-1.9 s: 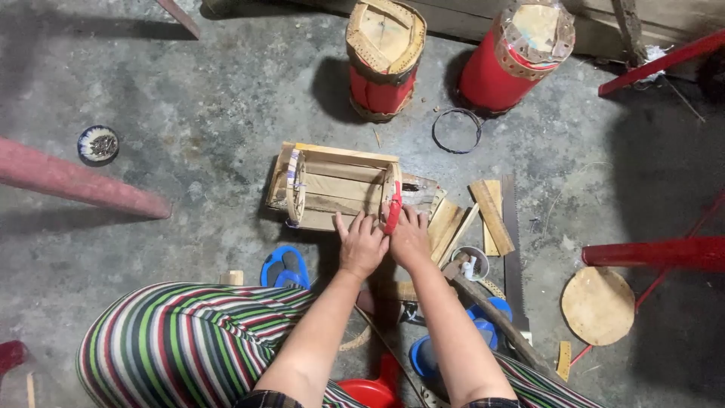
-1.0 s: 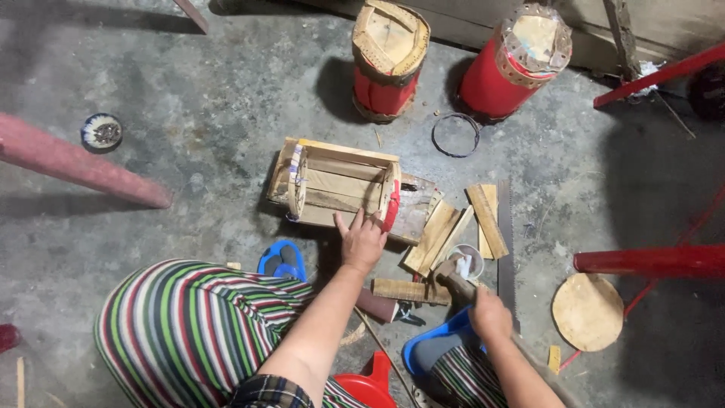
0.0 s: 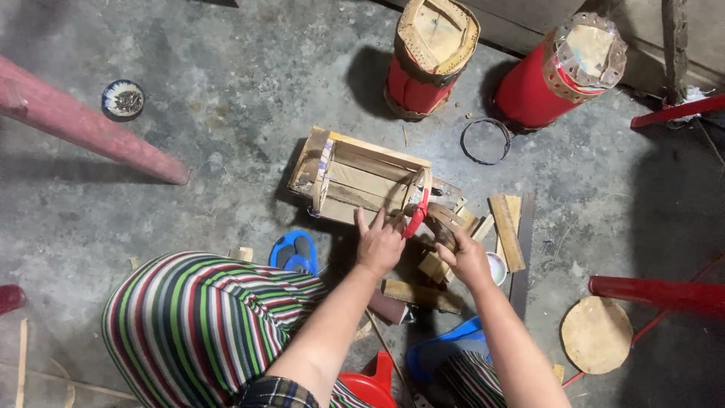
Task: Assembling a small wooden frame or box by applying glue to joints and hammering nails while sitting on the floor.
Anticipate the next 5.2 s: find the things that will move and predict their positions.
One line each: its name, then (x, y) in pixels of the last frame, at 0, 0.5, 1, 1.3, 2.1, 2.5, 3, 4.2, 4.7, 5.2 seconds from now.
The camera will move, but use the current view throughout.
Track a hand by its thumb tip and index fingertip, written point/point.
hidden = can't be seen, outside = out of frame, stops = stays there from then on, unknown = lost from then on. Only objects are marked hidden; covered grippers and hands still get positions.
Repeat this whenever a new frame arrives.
wooden slat drum frame with hoops: (370, 184) (395, 169) stops
claw hammer with wooden handle: (446, 233) (463, 240) (451, 236) (448, 234) (448, 234) (448, 235) (450, 234) (450, 235) (449, 234) (452, 241)
right hand: (434, 247)/(449, 242) (448, 251)/(463, 247) (441, 249)/(452, 239) (434, 246)/(448, 242) (439, 250)/(449, 239) (435, 249)/(446, 241) (435, 249)/(446, 241) (434, 250)/(447, 246) (432, 247)/(445, 245) (438, 254)/(451, 254)

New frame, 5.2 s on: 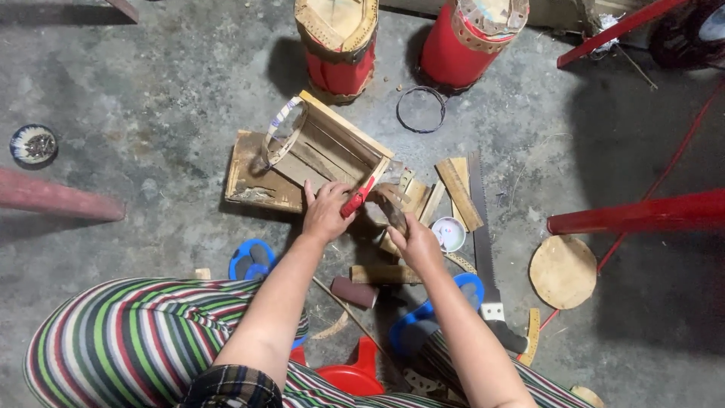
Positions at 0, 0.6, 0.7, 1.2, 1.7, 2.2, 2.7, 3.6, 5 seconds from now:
wooden slat drum frame with hoops: (327, 151) (326, 151) (326, 150) (327, 150) (339, 173) (337, 178) (337, 167) (339, 181) (354, 201)
claw hammer with wooden handle: (393, 214) (384, 213) (383, 212) (391, 212) (438, 214) (407, 226) (371, 214) (366, 204) (388, 181)
left hand: (355, 213)/(354, 201) (347, 214)/(352, 204) (348, 214)/(352, 205) (350, 213)/(354, 202) (368, 220)/(370, 195) (368, 207)/(372, 191) (336, 166)/(337, 171) (317, 149)/(315, 154) (315, 206)/(313, 208)
right hand: (387, 230)/(401, 227) (378, 229)/(393, 226) (379, 228)/(394, 222) (381, 229)/(397, 227) (429, 234)/(447, 234) (398, 245)/(415, 236) (369, 232)/(384, 226) (368, 226)/(382, 217) (386, 201)/(398, 188)

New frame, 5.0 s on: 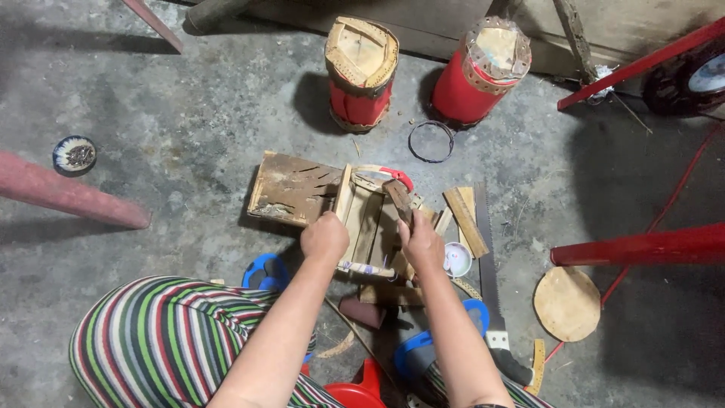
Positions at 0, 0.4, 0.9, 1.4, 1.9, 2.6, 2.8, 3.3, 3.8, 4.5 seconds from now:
claw hammer with wooden handle: (401, 205) (402, 207) (400, 209) (406, 210) (408, 208) (405, 208) (395, 202) (398, 204) (394, 201) (434, 217)
right hand: (398, 224)/(410, 213) (399, 224)/(411, 216) (396, 226)/(409, 215) (398, 227)/(410, 225) (402, 228)/(417, 231) (400, 225)/(412, 225) (395, 221)/(409, 216) (397, 221)/(410, 220) (393, 219)/(407, 219) (426, 232)/(438, 230)

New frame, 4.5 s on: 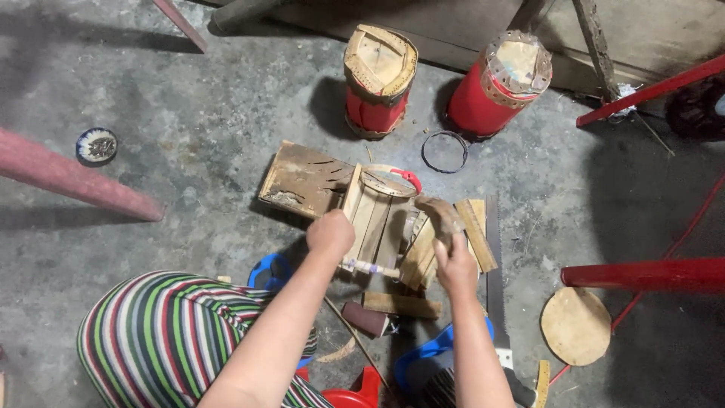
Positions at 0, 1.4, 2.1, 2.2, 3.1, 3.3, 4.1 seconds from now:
wooden slat drum frame with hoops: (378, 220) (363, 197) (359, 191) (356, 189) (358, 167) (357, 168) (346, 173)
claw hammer with wooden handle: (444, 226) (426, 199) (427, 199) (436, 202) (405, 226) (388, 227) (398, 216)
left hand: (343, 228)/(340, 231) (345, 164)/(343, 164) (333, 164)/(338, 164) (326, 165)/(332, 161) (338, 190)/(318, 183) (337, 192)/(318, 185) (340, 206)/(310, 193)
right hand: (434, 241)/(446, 240) (425, 230)/(429, 234) (445, 226)/(448, 225) (456, 233)/(455, 234) (426, 260)/(429, 259) (400, 253)/(412, 248) (408, 241)/(415, 238)

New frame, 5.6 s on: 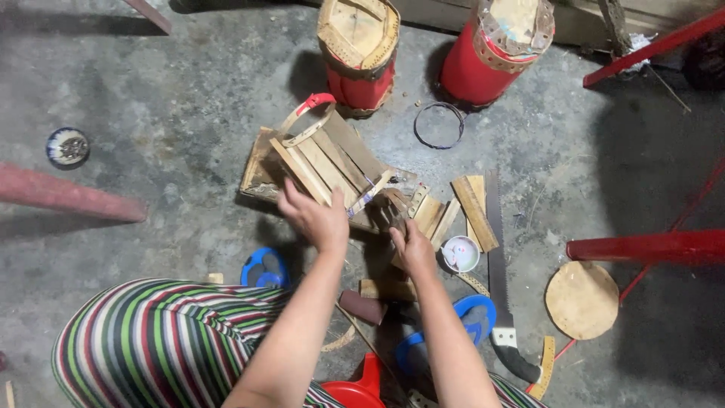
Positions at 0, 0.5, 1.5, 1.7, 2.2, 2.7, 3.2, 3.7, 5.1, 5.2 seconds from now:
wooden slat drum frame with hoops: (331, 159) (342, 149) (384, 185) (386, 184) (389, 177) (390, 187) (389, 186) (389, 186) (379, 188) (380, 188)
claw hammer with wooden handle: (398, 219) (424, 247) (396, 252) stops
left hand: (338, 194)/(288, 181) (329, 192)/(310, 178) (348, 163)/(370, 152) (351, 165)/(371, 151) (364, 213)/(337, 191) (342, 211)/(332, 198) (341, 215)/(332, 199) (339, 216)/(332, 197) (332, 222)/(319, 197) (333, 221)/(320, 196)
right hand: (391, 230)/(402, 226) (424, 236)/(434, 232) (400, 229)/(393, 212) (356, 206)/(347, 196) (347, 207)/(345, 203) (343, 189)/(340, 186) (343, 188)/(341, 187) (344, 189)/(342, 188) (335, 196)/(335, 195) (337, 192)/(336, 192)

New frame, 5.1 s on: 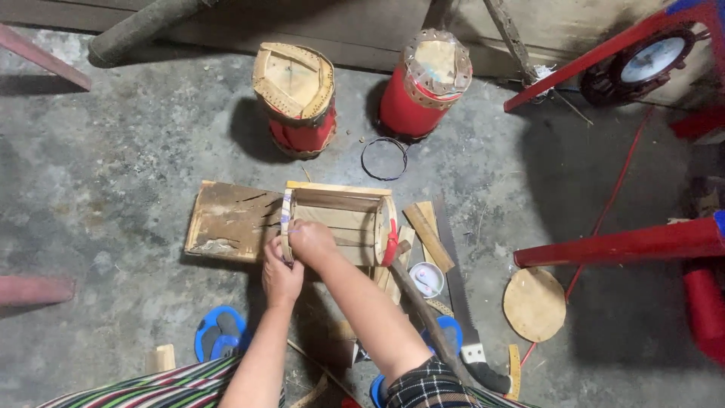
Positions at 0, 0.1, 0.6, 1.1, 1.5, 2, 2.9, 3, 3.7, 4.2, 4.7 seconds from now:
claw hammer with wooden handle: (419, 305) (419, 305) (419, 305) (411, 283) (452, 293) (388, 257) (326, 251) (325, 252) (325, 252) (322, 256) (326, 251)
left hand: (295, 263)/(278, 239) (295, 262)/(279, 238) (299, 254)/(290, 234) (302, 252)/(297, 243) (302, 251)/(294, 239) (301, 254)/(293, 243) (300, 255)/(291, 251) (299, 254)/(291, 251) (299, 254)/(292, 245) (300, 252)/(291, 248) (298, 254)/(291, 251)
right hand: (295, 236)/(295, 234) (296, 231)/(296, 231) (307, 242)/(308, 216) (412, 318)/(428, 286) (461, 324)/(470, 313) (383, 288)/(392, 262) (324, 280)/(337, 270) (322, 282)/(336, 271) (322, 281)/(337, 274) (319, 284)/(336, 278) (323, 279)/(339, 271)

